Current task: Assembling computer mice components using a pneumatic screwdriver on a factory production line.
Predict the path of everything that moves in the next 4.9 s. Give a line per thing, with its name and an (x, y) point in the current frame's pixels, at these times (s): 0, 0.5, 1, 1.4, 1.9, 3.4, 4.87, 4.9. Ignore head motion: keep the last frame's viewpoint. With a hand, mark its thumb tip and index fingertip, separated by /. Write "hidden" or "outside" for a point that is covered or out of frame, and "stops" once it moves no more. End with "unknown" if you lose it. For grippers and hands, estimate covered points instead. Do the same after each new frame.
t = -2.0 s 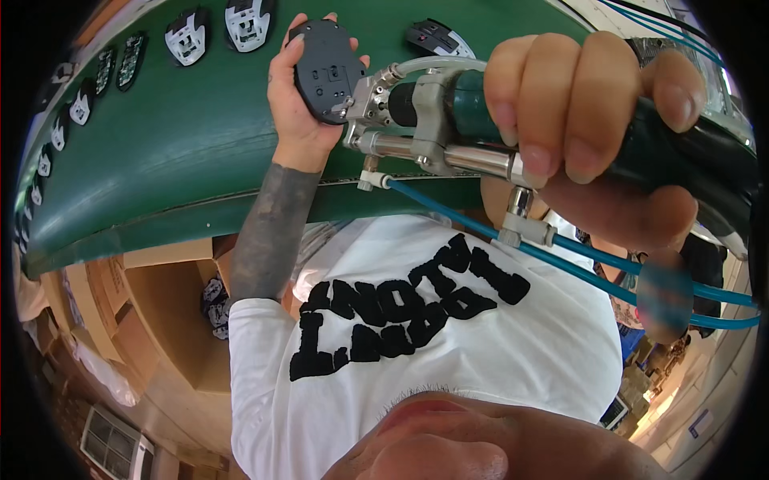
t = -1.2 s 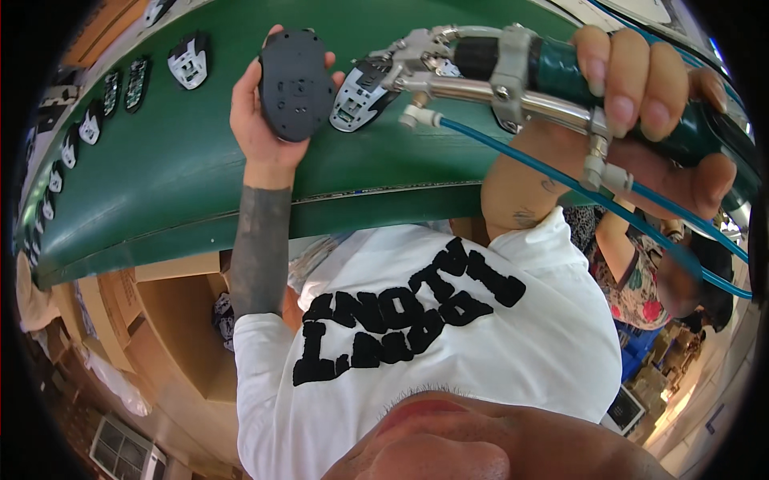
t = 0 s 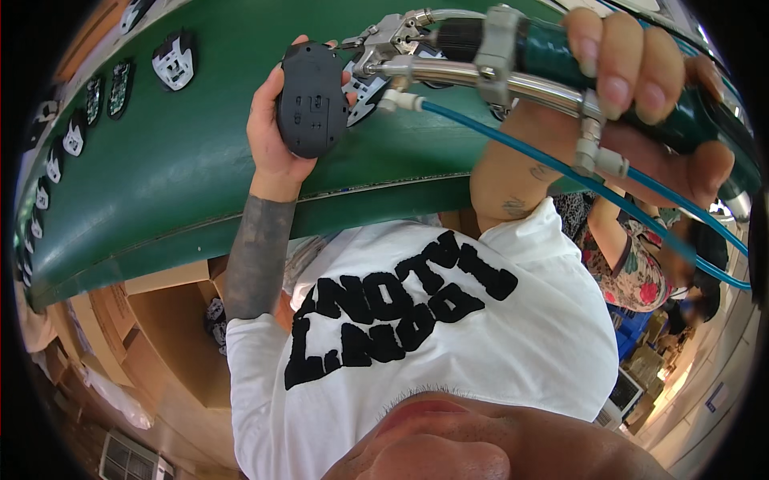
green pneumatic screwdriver: (547, 58) (520, 45) (468, 117) (415, 116) (486, 131) (598, 92) (561, 62) (569, 66)
black and white mouse: (311, 98) (318, 108) (259, 97) (264, 98) (271, 98) (329, 28) stops
black and white mouse: (174, 61) (174, 61) (174, 61) (174, 61) (174, 61) hidden (311, 101) (309, 100)
left hand: (271, 70)/(305, 40) (282, 78)/(319, 46) (207, 89)/(238, 44) unknown

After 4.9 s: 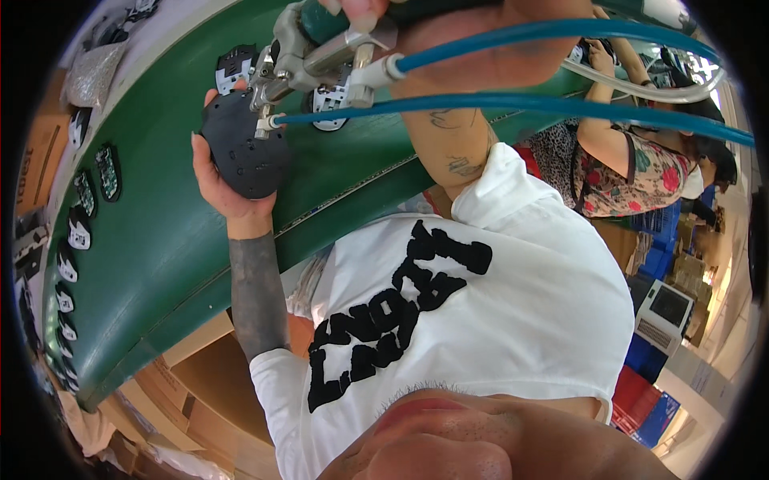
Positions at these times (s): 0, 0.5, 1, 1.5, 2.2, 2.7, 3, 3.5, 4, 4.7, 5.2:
green pneumatic screwdriver: (373, 12) (408, 2) (377, 1) (274, 108) (225, 148) (250, 138) (232, 163) (402, 59) (266, 135) (197, 181) (484, 11)
black and white mouse: (246, 142) (265, 137) (250, 137) (199, 149) (206, 153) (212, 148) (213, 147) (184, 159) (205, 153) (208, 150) (201, 97)
left hand: (190, 140)/(220, 88) (220, 122)/(247, 79) (205, 125)/(231, 79) (163, 156)/(167, 108) (173, 153)/(177, 108) (179, 142)/(185, 105) (177, 146)/(182, 105) (150, 159)/(152, 133) (170, 154)/(175, 115) (168, 151)/(175, 114) (222, 90)/(187, 78)

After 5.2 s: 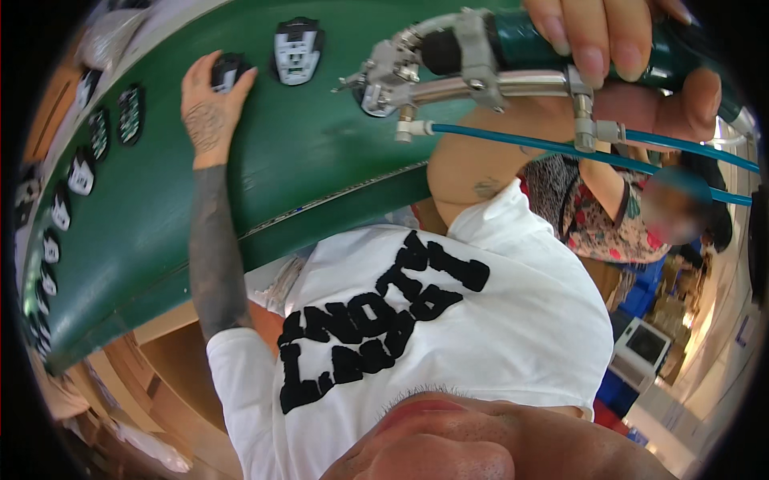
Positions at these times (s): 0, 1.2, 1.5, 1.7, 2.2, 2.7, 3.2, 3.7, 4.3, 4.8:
green pneumatic screwdriver: (529, 42) (384, 76) (365, 72) (343, 81) outside outside outside (336, 25) outside outside
black and white mouse: (228, 72) (226, 89) stops
black and white mouse: (82, 173) (82, 173) (82, 173) (77, 175) (71, 200) stops
black and white mouse top shell: hidden hidden hidden hidden hidden hidden (88, 61) (80, 207) (135, 107) (148, 111)
left hand: (250, 70)/(218, 51) (265, 170)/(257, 160) (150, 145)/(140, 141) (90, 154)/(73, 159) (96, 123)/(79, 121) outside (107, 70)/(73, 72) (102, 202)/(80, 218) (155, 115)/(119, 123) (139, 67)/(131, 57)

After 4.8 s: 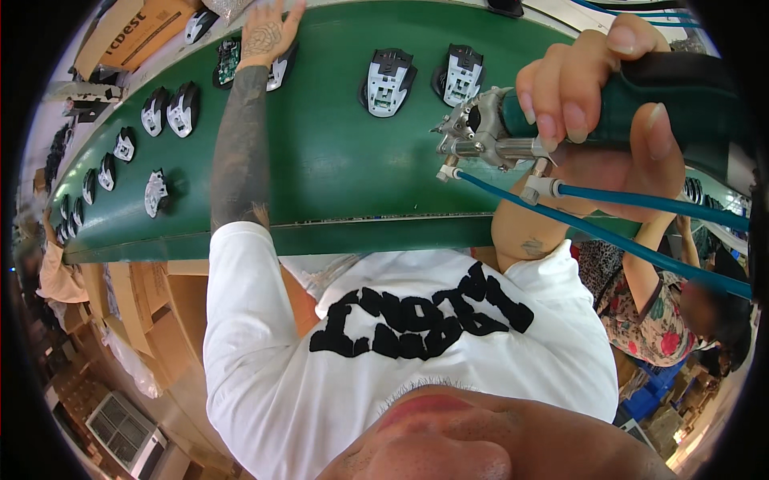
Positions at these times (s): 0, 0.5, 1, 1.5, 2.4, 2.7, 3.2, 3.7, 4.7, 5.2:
green pneumatic screwdriver: (583, 110) (548, 109) (569, 104) (580, 94) (571, 86) (550, 86) (536, 85) (522, 86) (477, 81) (530, 99)
black and white mouse top shell: (156, 192) (159, 184) (239, 128) (228, 55) (236, 54) (243, 57) (239, 65) (233, 77) stops
black mouse base with circuit board: hidden hidden hidden hidden hidden hidden hidden (311, 93) (324, 126) (326, 121)
left hand: (283, 22)/(277, 9) (176, 182)/(152, 172) (236, 89)/(231, 108) (245, 56)/(206, 51) (252, 62)/(220, 44) (255, 66)/(233, 46) (264, 21)/(251, 9) (279, 68)/(316, 47) (304, 98)/(340, 66) (309, 93)/(339, 68)
right hand: (681, 149)/(619, 20) (664, 129)/(605, 22) (639, 117)/(587, 20) (642, 114)/(601, 13) (651, 87)/(601, 6) (620, 95)/(578, 10) (610, 89)/outside (704, 180)/(674, 77) (679, 145)/(632, 15) (716, 209)/(712, 88)

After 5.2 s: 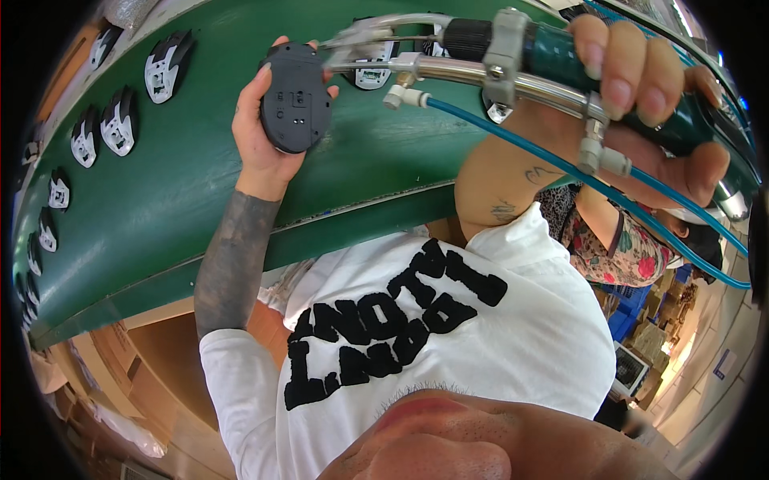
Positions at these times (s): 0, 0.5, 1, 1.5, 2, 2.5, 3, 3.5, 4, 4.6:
green pneumatic screwdriver: (559, 60) (529, 53) (514, 73) (406, 106) (492, 91) (386, 135) (595, 81) (638, 98) (626, 95) (549, 57)
black mouse base with circuit board: (294, 97) (310, 111) (242, 86) (232, 98) (247, 87) (262, 95) hidden hidden hidden hidden
black mouse base with circuit board: hidden hidden hidden hidden hidden hidden hidden hidden (216, 78) (265, 119)
left hand: (264, 70)/(291, 40) (280, 82)/(314, 47) (195, 73)/(220, 31) (186, 83)/(201, 35) (201, 73)/(222, 45) (214, 74)/(245, 41) (324, 44)/(302, 8) (290, 25)/outside (170, 64)/(211, 30) (198, 95)/(253, 45)

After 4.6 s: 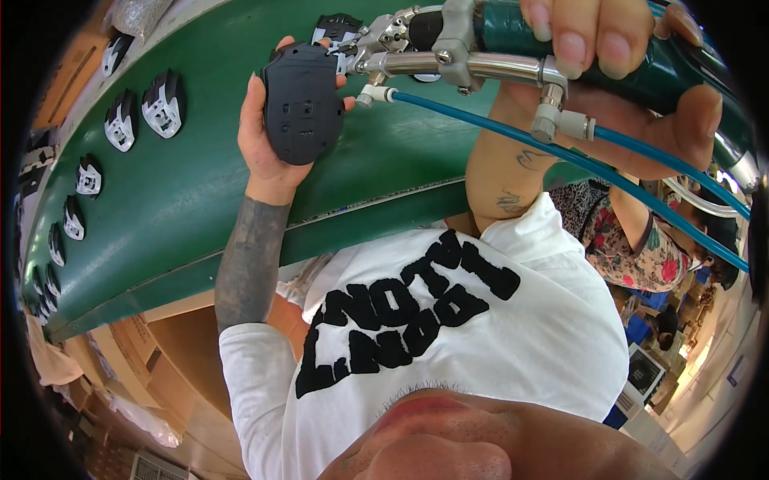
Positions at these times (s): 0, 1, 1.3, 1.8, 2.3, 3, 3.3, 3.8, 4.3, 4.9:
green pneumatic screwdriver: (523, 30) (555, 53) (536, 52) (661, 68) stops
black and white mouse top shell: hidden (257, 92) (254, 96) (252, 104) (271, 106) (253, 114) (256, 113) (249, 101) (250, 96) hidden
black mouse base with circuit board: (303, 103) (289, 98) (280, 96) (273, 96) (288, 110) (267, 118) (270, 121) (260, 103) (271, 86) (289, 81)
left hand: (243, 79)/(291, 40) (253, 90)/(282, 44) (256, 84)/(272, 47) (216, 82)/(260, 50) (259, 94)/(260, 51) (256, 100)/(259, 57) (271, 106)/(255, 57) (266, 107)/(242, 61) (263, 76)/(255, 53) (265, 64)/(280, 48)

